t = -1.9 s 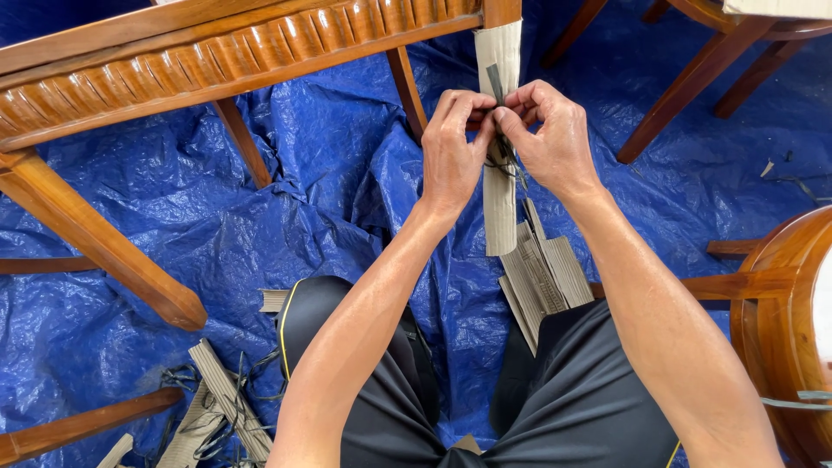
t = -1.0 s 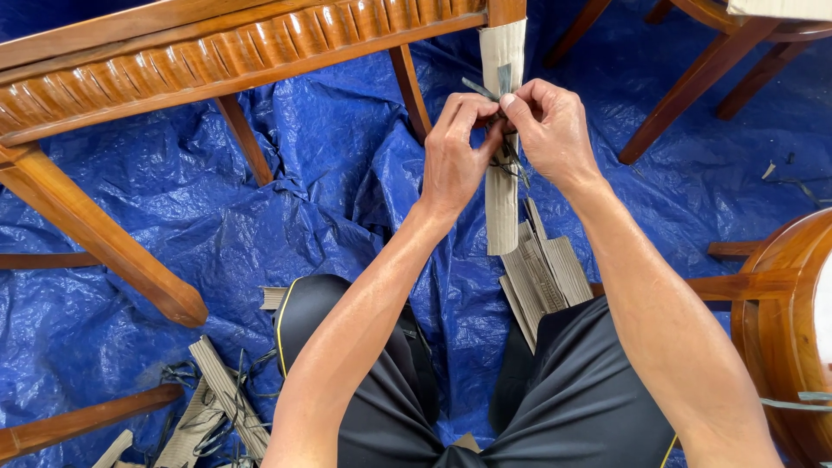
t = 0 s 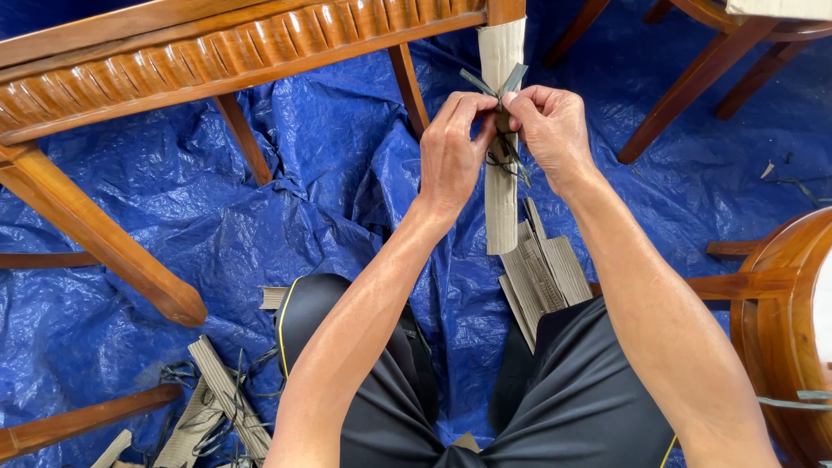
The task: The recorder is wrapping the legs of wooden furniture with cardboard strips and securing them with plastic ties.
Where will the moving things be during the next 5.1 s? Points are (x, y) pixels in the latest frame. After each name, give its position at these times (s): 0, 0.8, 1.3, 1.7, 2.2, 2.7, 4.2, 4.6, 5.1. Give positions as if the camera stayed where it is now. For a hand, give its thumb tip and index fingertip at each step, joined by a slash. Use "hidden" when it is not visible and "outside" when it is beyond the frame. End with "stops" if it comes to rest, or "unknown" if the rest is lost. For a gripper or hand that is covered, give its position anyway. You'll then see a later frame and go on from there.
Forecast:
gray plastic tie: hidden hidden hidden hidden hidden hidden outside (736, 132) (510, 170)
left hand: (494, 116)/(492, 102) (496, 115)/(485, 113) (494, 116)/(485, 107) (476, 112)/(474, 106) (477, 110)/(476, 105) (479, 101)/(482, 83) (512, 97)/(519, 95) (442, 92)/(445, 90) (462, 176)/(487, 141)
right hand: (507, 95)/(504, 111) (510, 94)/(518, 109) (521, 90)/(523, 105) (523, 91)/(517, 107) (537, 90)/(529, 107) (580, 96)/(585, 107) outside (736, 148)/(735, 157) (518, 175)/(511, 170)

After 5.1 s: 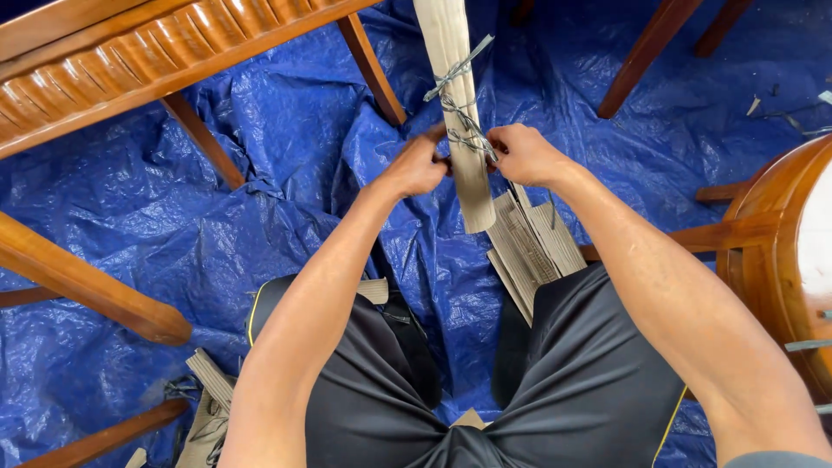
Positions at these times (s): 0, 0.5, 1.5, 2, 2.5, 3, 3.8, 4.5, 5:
gray plastic tie: (486, 149) (472, 159) (455, 169) (450, 163) (462, 162) (458, 168) (457, 165) (464, 162) (471, 158)
left hand: (438, 162)/(459, 123) (440, 164)/(435, 167) (454, 170)/(443, 180) (446, 201)/(438, 204) (461, 162)/(455, 167) (470, 199)/(462, 201) (453, 162)/(444, 174) (453, 159)/(455, 163) (453, 159)/(450, 163)
right hand: (494, 153)/(488, 149) (502, 171)/(505, 181) (476, 158)/(470, 155) (463, 162)/(464, 158) (461, 167)/(460, 159) (461, 165)/(461, 154) (465, 174)/(466, 166) (467, 163)/(470, 157) (464, 161)/(461, 165)

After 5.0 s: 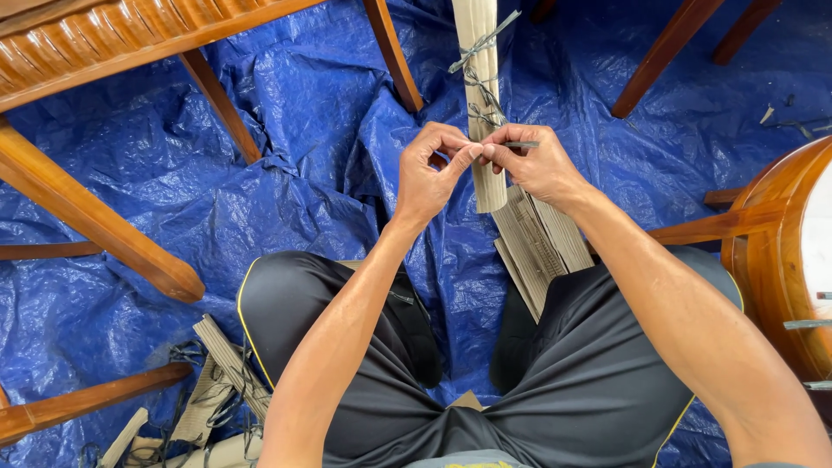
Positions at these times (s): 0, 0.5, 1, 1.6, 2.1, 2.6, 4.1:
left hand: (476, 145)/(472, 149) (476, 141)/(474, 157) (458, 137)/(468, 143) (455, 134)/(458, 137) (477, 148)/(478, 144) (461, 138)/(454, 141) (476, 153)/(475, 139)
right hand: (484, 148)/(481, 152) (486, 154)/(486, 145) (498, 150)/(505, 147) (516, 141)/(522, 143) (492, 151)/(485, 137) (499, 148)/(495, 146) (486, 152)/(483, 146)

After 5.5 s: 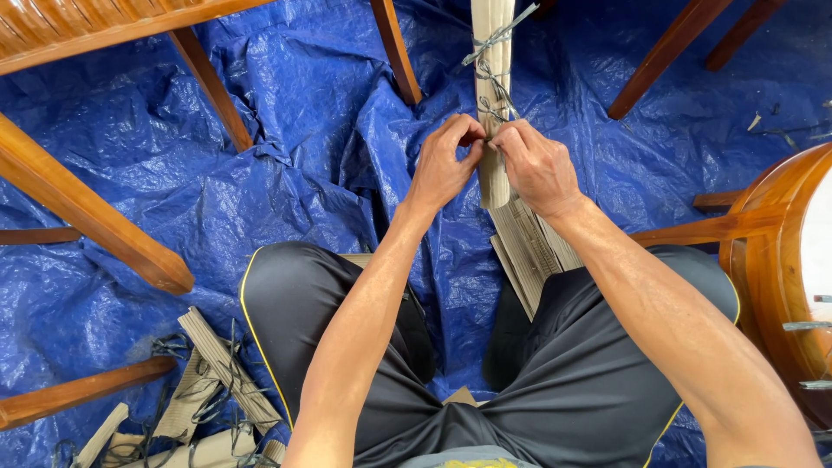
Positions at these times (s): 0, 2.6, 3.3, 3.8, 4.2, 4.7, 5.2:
gray plastic tie: hidden hidden (574, 159) (534, 158) (516, 150) (493, 177) (484, 174)
left hand: (480, 143)/(482, 135) (437, 137)/(432, 124) (450, 145)/(453, 144) (460, 155)/(474, 125) (470, 159)/(471, 160) (471, 178)/(466, 183) (488, 201)/(481, 206)

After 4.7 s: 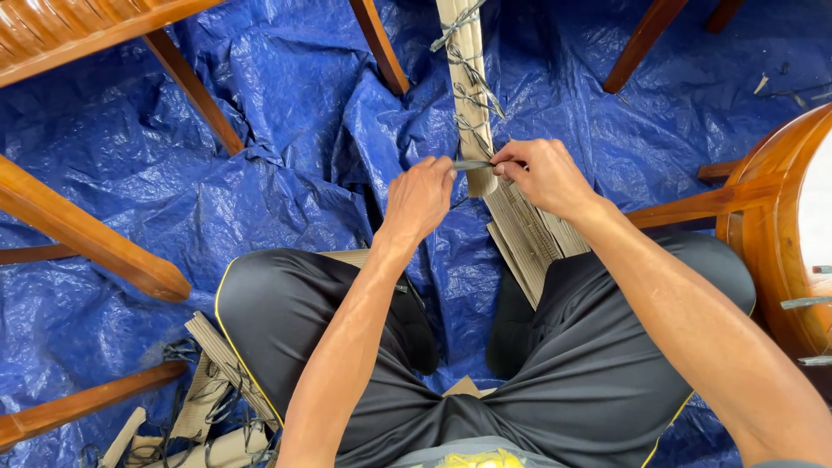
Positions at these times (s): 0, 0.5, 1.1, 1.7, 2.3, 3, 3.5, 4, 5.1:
gray plastic tie: (472, 165) (461, 163) (471, 173) (473, 170) (471, 153) stops
left hand: (450, 168)/(446, 174) (467, 190)/(462, 195) (459, 159)/(465, 158) (469, 153)/(476, 167) (435, 152)/(438, 153) (449, 151)/(450, 147) (469, 156)/(471, 148) (451, 152)/(453, 143) (470, 154)/(465, 152)
right hand: (502, 165)/(496, 159) (476, 169)/(474, 161) (479, 169)/(472, 165) (481, 166)/(482, 161) (494, 156)/(497, 165) (483, 150)/(486, 149) (481, 157)/(480, 149) (479, 151)/(475, 144) (475, 152)/(480, 147)

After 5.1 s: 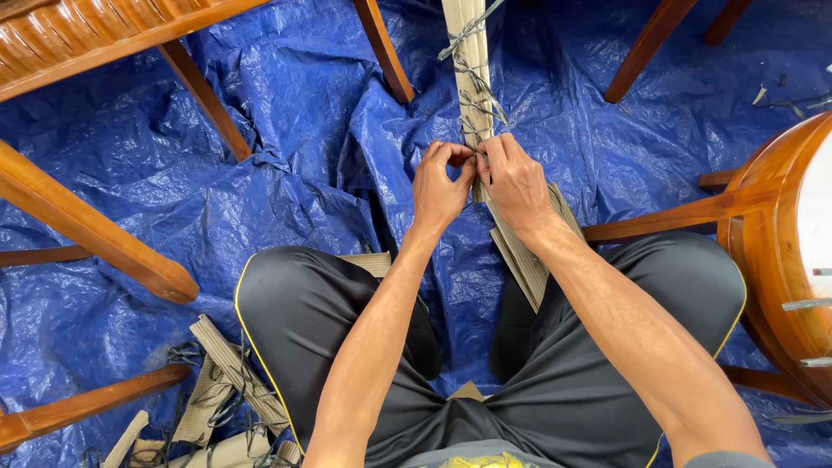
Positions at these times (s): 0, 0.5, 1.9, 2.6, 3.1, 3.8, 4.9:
gray plastic tie: (476, 155) (476, 161) (487, 176) stops
left hand: (475, 159)/(471, 156) (471, 154)/(475, 160) (485, 215)/(480, 198) (497, 209)/(493, 198) (446, 178)/(450, 169) (460, 175)/(469, 173) (433, 191)/(429, 193)
right hand: (481, 156)/(485, 151) (481, 163)/(487, 161) (632, 125)/(628, 129) (618, 130)/(615, 127) (530, 195)/(528, 197) (501, 192)/(502, 183) (502, 201)/(507, 199)

